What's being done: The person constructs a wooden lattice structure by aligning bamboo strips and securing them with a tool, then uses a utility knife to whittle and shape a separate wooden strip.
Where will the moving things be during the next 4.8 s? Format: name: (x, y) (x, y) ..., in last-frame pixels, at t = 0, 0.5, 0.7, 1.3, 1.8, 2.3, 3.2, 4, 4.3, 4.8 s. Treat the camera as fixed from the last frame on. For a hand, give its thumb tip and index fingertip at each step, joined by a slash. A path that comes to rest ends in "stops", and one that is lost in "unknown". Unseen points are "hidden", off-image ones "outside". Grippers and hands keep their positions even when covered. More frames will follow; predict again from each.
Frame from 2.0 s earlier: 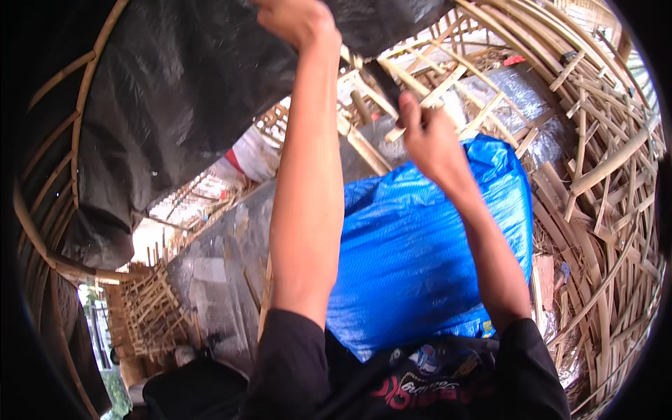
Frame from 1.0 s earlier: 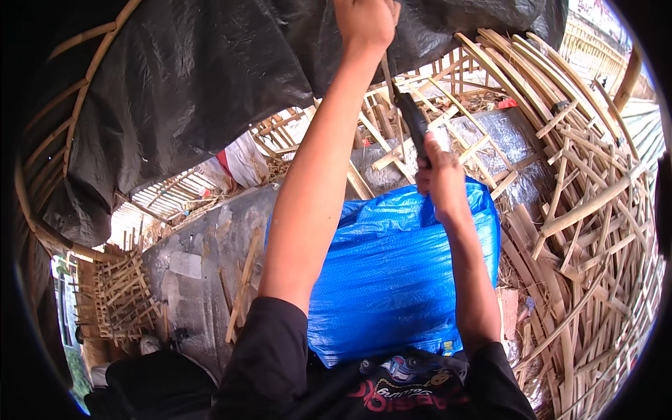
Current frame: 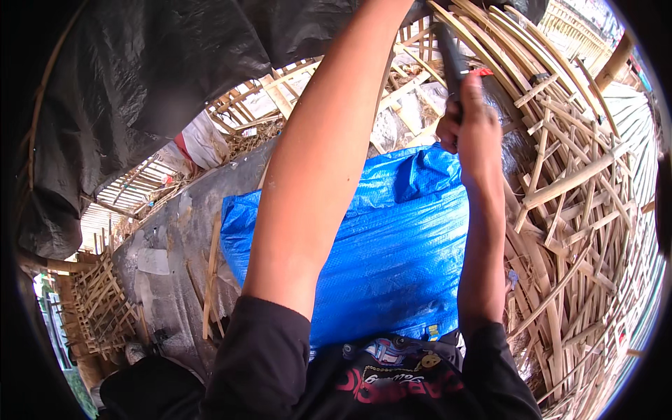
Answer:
black multi-tool with knife blade and hammer head: (454, 65) (506, 70) (416, 87) (410, 81) (387, 94) (490, 46) (414, 74) (517, 94) (509, 141) (448, 159)
long flat bamboo strip: (390, 61) (385, 58) (384, 57) (378, 54) (360, 49) (334, 36) (324, 56) (354, 46) (368, 44) (364, 27)
right hand: (474, 77)/(453, 119) (493, 98)/(453, 127) (446, 96)/(429, 130) (422, 101)/(427, 139) (398, 108)/(391, 145) (510, 76)/(456, 105) (449, 101)/(415, 146) (557, 130)/(523, 85) (516, 175)/(507, 128) (441, 191)/(431, 131)

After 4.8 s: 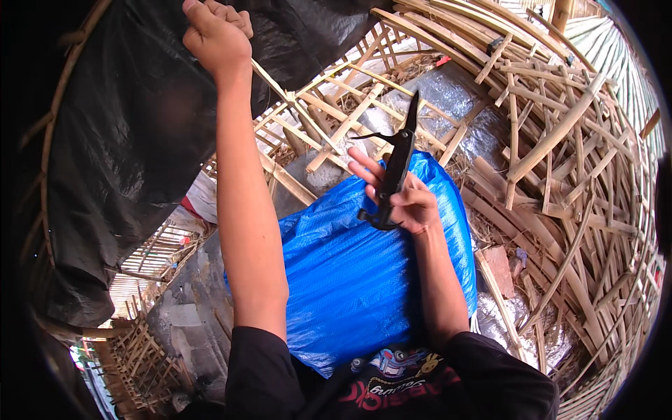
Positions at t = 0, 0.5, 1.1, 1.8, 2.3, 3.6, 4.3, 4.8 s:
black multi-tool with knife blade and hammer head: (397, 166) (387, 168) (320, 138) (355, 106) (314, 148) (288, 198) (306, 176) (320, 149)
long flat bamboo strip: (273, 84) (266, 90) (262, 114) (264, 121) (226, 149) (228, 168) (244, 165) (275, 114)
left hand: outside/(214, 28) (180, 10)/(216, 28) (171, 23)/(210, 45) (167, 28)/(209, 57) (131, 115)/(174, 133) (150, 129)/(174, 161) (152, 110)/(181, 136) outside/(254, 36)
right hand: (396, 198)/(376, 145) (373, 188)/(373, 177) (322, 121)/(317, 161) (343, 95)/(337, 138) (302, 157)/(338, 159) (277, 186)/(293, 221) (300, 166)/(316, 194) (311, 122)/(321, 162)

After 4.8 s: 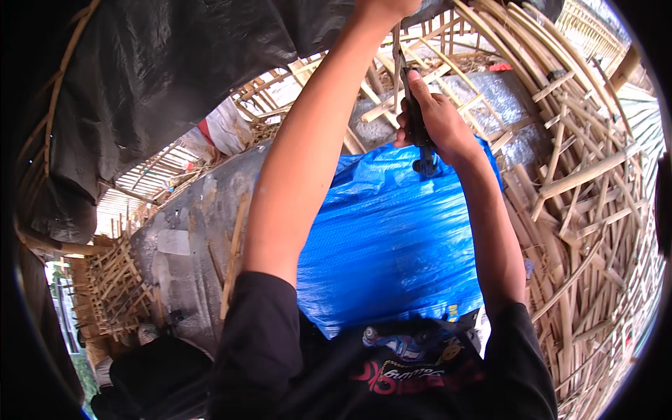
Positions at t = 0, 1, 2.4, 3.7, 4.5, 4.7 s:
black multi-tool with knife blade and hammer head: (413, 100) (428, 82) (452, 131) (480, 121) (538, 149) (540, 149)
long flat bamboo strip: (396, 47) (385, 42) (332, 97) (356, 89) (395, 112) (392, 115)
left hand: outside outside (175, 97)/(185, 126) (163, 130)/(167, 141) (175, 120)/(181, 131) (173, 123)/(180, 134)
right hand: (414, 71)/(407, 112) (440, 60)/(421, 89) (447, 129)/(436, 144) (486, 119)/(468, 135) (529, 129)/(516, 148) (524, 134)/(509, 133)

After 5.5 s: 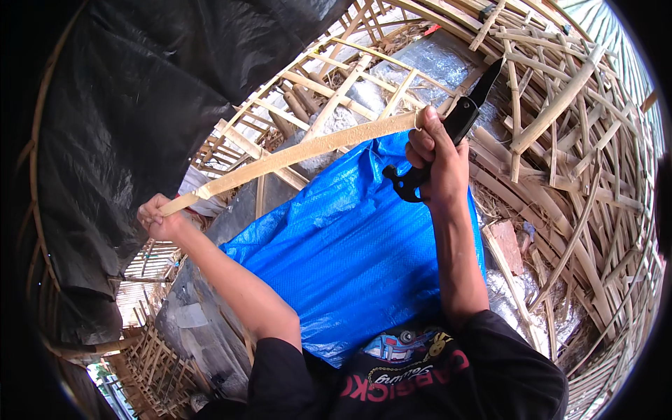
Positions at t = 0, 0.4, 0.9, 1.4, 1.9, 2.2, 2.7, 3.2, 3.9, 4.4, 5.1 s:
black multi-tool with knife blade and hammer head: (456, 126) (493, 129) (503, 135) (484, 132) (480, 132) (480, 131) (479, 131) (481, 135) (521, 156) (511, 140) (473, 134)
long flat bamboo strip: (292, 155) (317, 133) (340, 149) (338, 154) (345, 153) (347, 154) (350, 156) (353, 154) (420, 165) (372, 142) (373, 147)
left hand: (138, 218)/(146, 227) (174, 136)/(138, 144) (130, 141)/(132, 84) (192, 162)/(139, 90) (196, 202)/(140, 84) (198, 197)/(131, 87) (211, 176)/(152, 71) (216, 172)/(155, 51) (399, 177)/(364, 203) (379, 152)/(363, 152) (379, 151)/(361, 152)
right hand: (430, 109)/(430, 134) (473, 102)/(461, 116) (487, 109)/(478, 119) (464, 110)/(454, 121) (459, 111)/(451, 120) (463, 112)/(451, 123) (462, 112)/(451, 123) (464, 112)/(455, 127) (507, 140)/(480, 137) (522, 163)/(473, 148) (448, 133)/(475, 139)

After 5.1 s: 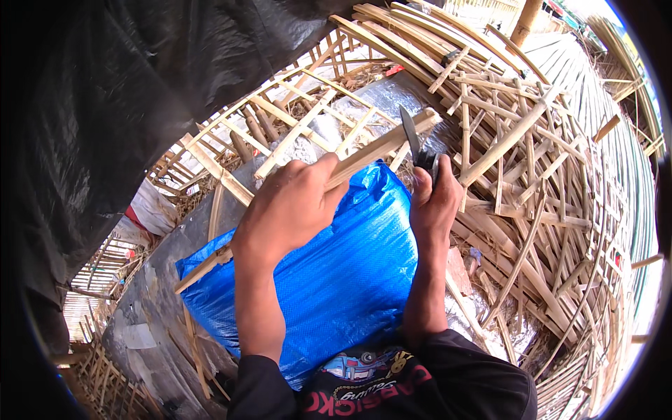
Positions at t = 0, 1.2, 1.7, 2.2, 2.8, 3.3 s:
black multi-tool with knife blade and hammer head: (425, 166) (439, 172) (306, 195) (317, 168) (272, 162) (277, 166)
long flat bamboo strip: (338, 173) (86, 221) (149, 127) (232, 121) (258, 118) (241, 125)
right hand: (404, 164)/(427, 171) (463, 141)/(430, 165) (305, 168)/(299, 203) (323, 136)/(305, 166) (264, 147)/(271, 177) (259, 136)/(274, 168)

